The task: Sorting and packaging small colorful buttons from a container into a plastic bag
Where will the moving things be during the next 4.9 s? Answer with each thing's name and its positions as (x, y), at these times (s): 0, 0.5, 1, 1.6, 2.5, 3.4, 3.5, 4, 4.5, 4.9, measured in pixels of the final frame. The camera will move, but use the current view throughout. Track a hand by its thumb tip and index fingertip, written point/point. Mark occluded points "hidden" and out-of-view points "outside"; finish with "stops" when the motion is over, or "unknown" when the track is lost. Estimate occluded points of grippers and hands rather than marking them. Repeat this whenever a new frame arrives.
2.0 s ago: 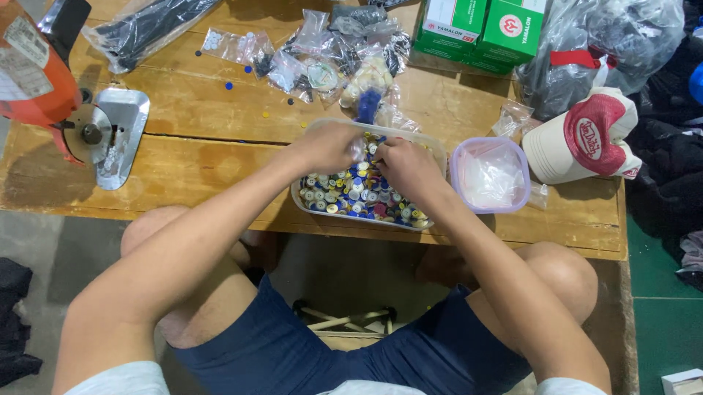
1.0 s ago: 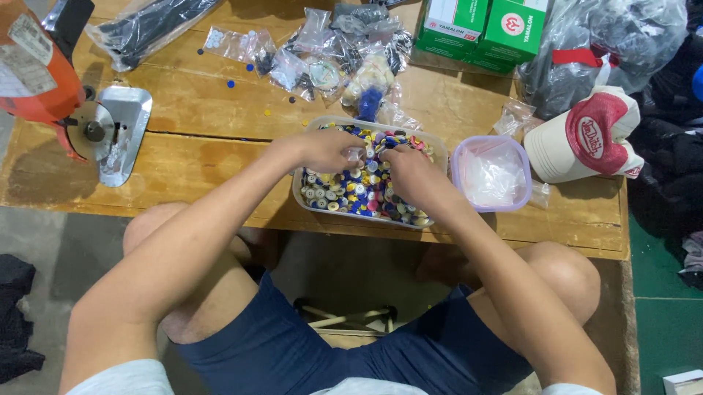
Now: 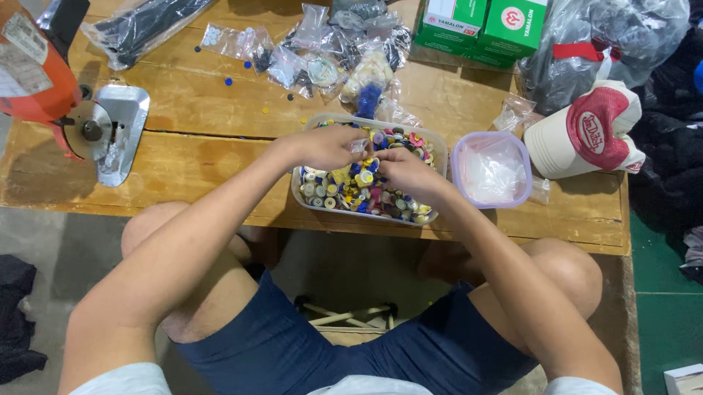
small clear zip bag: (359, 147) (358, 152) (358, 148) (357, 148) (358, 130) (365, 144) (370, 149) (373, 155) (367, 141) (358, 134)
left hand: (363, 153)/(376, 143) (356, 160)/(369, 146) (352, 157)/(363, 141) (351, 155)/(361, 144) (364, 144)/(364, 139) (362, 144)/(382, 135) (361, 149)/(384, 144) (353, 147)/(377, 146) (353, 145)/(384, 136) (359, 146)/(364, 130)
right hand: (378, 169)/(357, 165) (386, 171)/(377, 165) (360, 196)/(354, 183) (364, 175)/(359, 169) (376, 144)/(368, 135) (380, 140)/(375, 133) (381, 140)/(374, 133) (380, 144)/(371, 139) (384, 140)/(373, 134) (387, 150)/(377, 131)

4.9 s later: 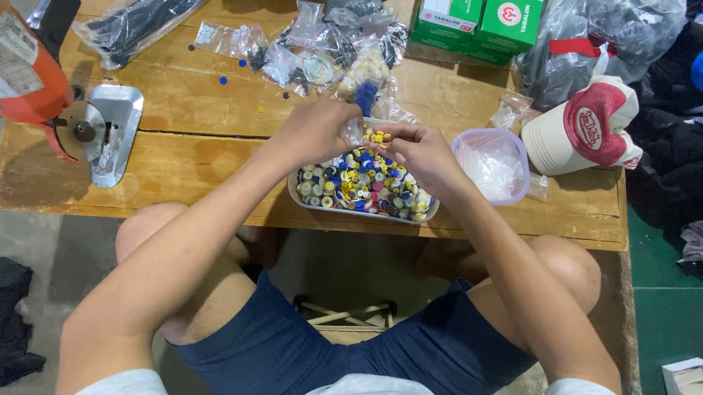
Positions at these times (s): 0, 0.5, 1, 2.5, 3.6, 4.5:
small clear zip bag: (354, 132) (369, 142) (368, 136) (363, 85) (359, 85) (369, 113)
bunch of yellow buttons: (379, 137) (387, 126) (378, 138) (355, 95) (347, 93) (356, 123)
left hand: (355, 144)/(360, 128) (388, 167)/(375, 141) (388, 162)/(378, 130) (373, 103)/(369, 98) (374, 94)/(368, 88) (378, 135)/(378, 122)
right hand: (383, 147)/(373, 129) (389, 135)/(383, 114) (383, 143)/(373, 124) (354, 186)/(348, 172) (358, 178)/(353, 177) (376, 145)/(379, 131)

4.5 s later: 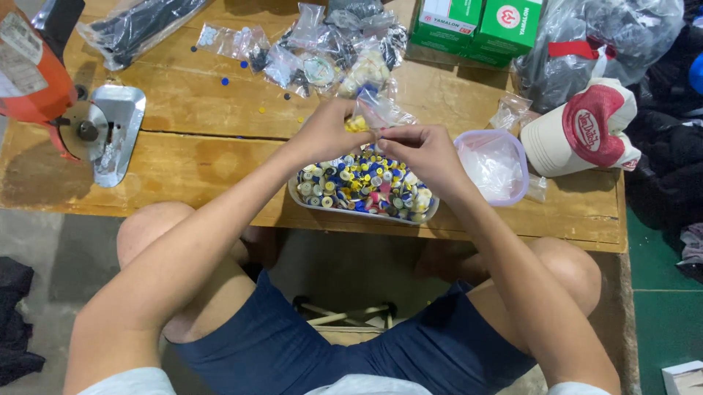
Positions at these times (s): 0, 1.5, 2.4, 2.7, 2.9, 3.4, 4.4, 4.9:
left hand: (377, 136)/(377, 123) (370, 120)/(375, 111) (379, 146)/(378, 115) (382, 130)/(376, 107) (379, 115)/(369, 95) (373, 114)/(369, 118) (374, 119)/(371, 120) (383, 123)/(380, 113)
right hand: (376, 146)/(379, 133) (388, 124)/(387, 118) (394, 123)/(383, 107) (411, 116)/(398, 102) (386, 166)/(378, 164) (352, 182)/(351, 170) (350, 176)/(357, 174) (404, 100)/(405, 97)

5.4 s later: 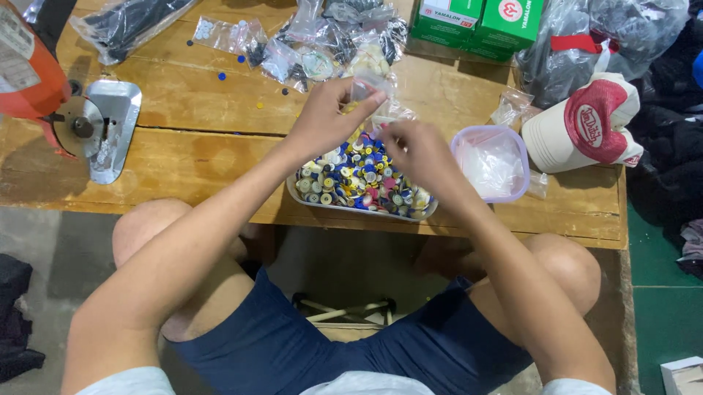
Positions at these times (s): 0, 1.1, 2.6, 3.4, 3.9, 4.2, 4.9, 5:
small clear zip bag: (364, 94) (364, 135) (355, 111) (375, 109) (355, 94) (359, 99) (377, 120) (377, 109)
bunch of yellow buttons: (350, 108) (351, 141) (346, 121) (346, 111) (345, 104) (348, 110) (367, 126) (363, 116)
left hand: (377, 97)/(381, 102) (365, 153)/(368, 137) (365, 121)/(360, 118) (383, 117)/(384, 111) (369, 97)/(367, 92) (370, 103)/(369, 99) (386, 136)/(392, 100) (381, 122)/(381, 98)
right hand: (383, 141)/(377, 141) (378, 153)/(377, 153) (368, 154)/(367, 151) (401, 109)/(393, 99) (369, 188)/(368, 184) (371, 180)/(372, 180) (401, 106)/(391, 104) (412, 99)/(401, 97)

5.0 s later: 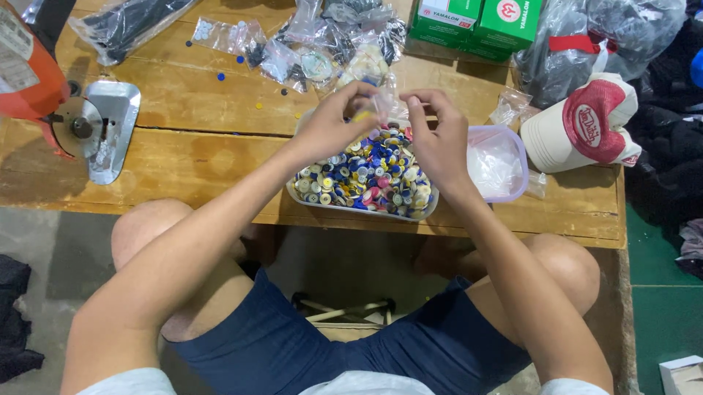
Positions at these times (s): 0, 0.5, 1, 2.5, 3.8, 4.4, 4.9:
small clear zip bag: (376, 109) (362, 144) (353, 121) (355, 125) (357, 105) (354, 105) (357, 120)
bunch of yellow buttons: (362, 116) hidden hidden (348, 129) (348, 113) (347, 116) (352, 126)
left hand: (380, 122)/(381, 97) (363, 136)/(360, 154) (352, 118)/(349, 132) (365, 143)/(359, 117) (371, 117)/(368, 114) (369, 115)/(366, 113) (368, 128)/(368, 125)
right hand: (411, 98)/(400, 97) (394, 171)/(399, 170) (370, 162)/(352, 154) (380, 151)/(375, 146) (373, 126)/(371, 119) (376, 146)/(372, 142) (379, 155)/(376, 148)

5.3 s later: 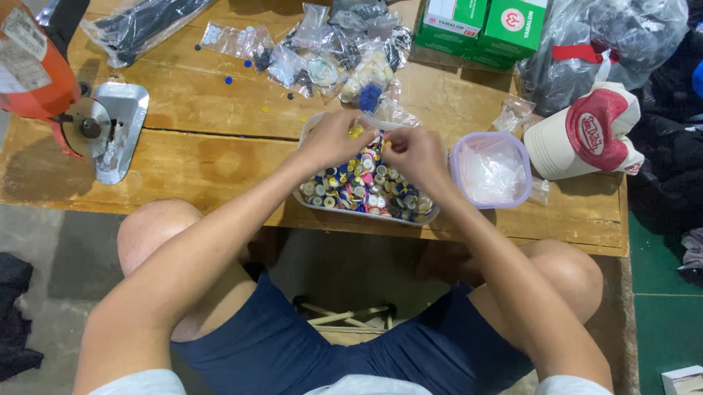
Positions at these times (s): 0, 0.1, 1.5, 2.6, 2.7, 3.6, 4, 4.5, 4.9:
small clear zip bag: (361, 127) (360, 126) (378, 122) (365, 113) (367, 119) (365, 132) stops
left hand: (375, 138)/(369, 138) (377, 135)/(368, 135) (391, 138)/(389, 121) (382, 117)/(376, 120) (379, 124)/(375, 126) (381, 145)/(363, 139) (375, 157)/(368, 140) (375, 148)/(369, 137) (372, 150)/(372, 135)
right hand: (382, 148)/(380, 141) (383, 146)/(381, 136) (401, 123)/(393, 106) (388, 176)/(387, 168) (386, 174)/(385, 167) (391, 167)/(407, 178) (392, 166)/(398, 174) (384, 157)/(384, 155) (393, 170)/(391, 170)

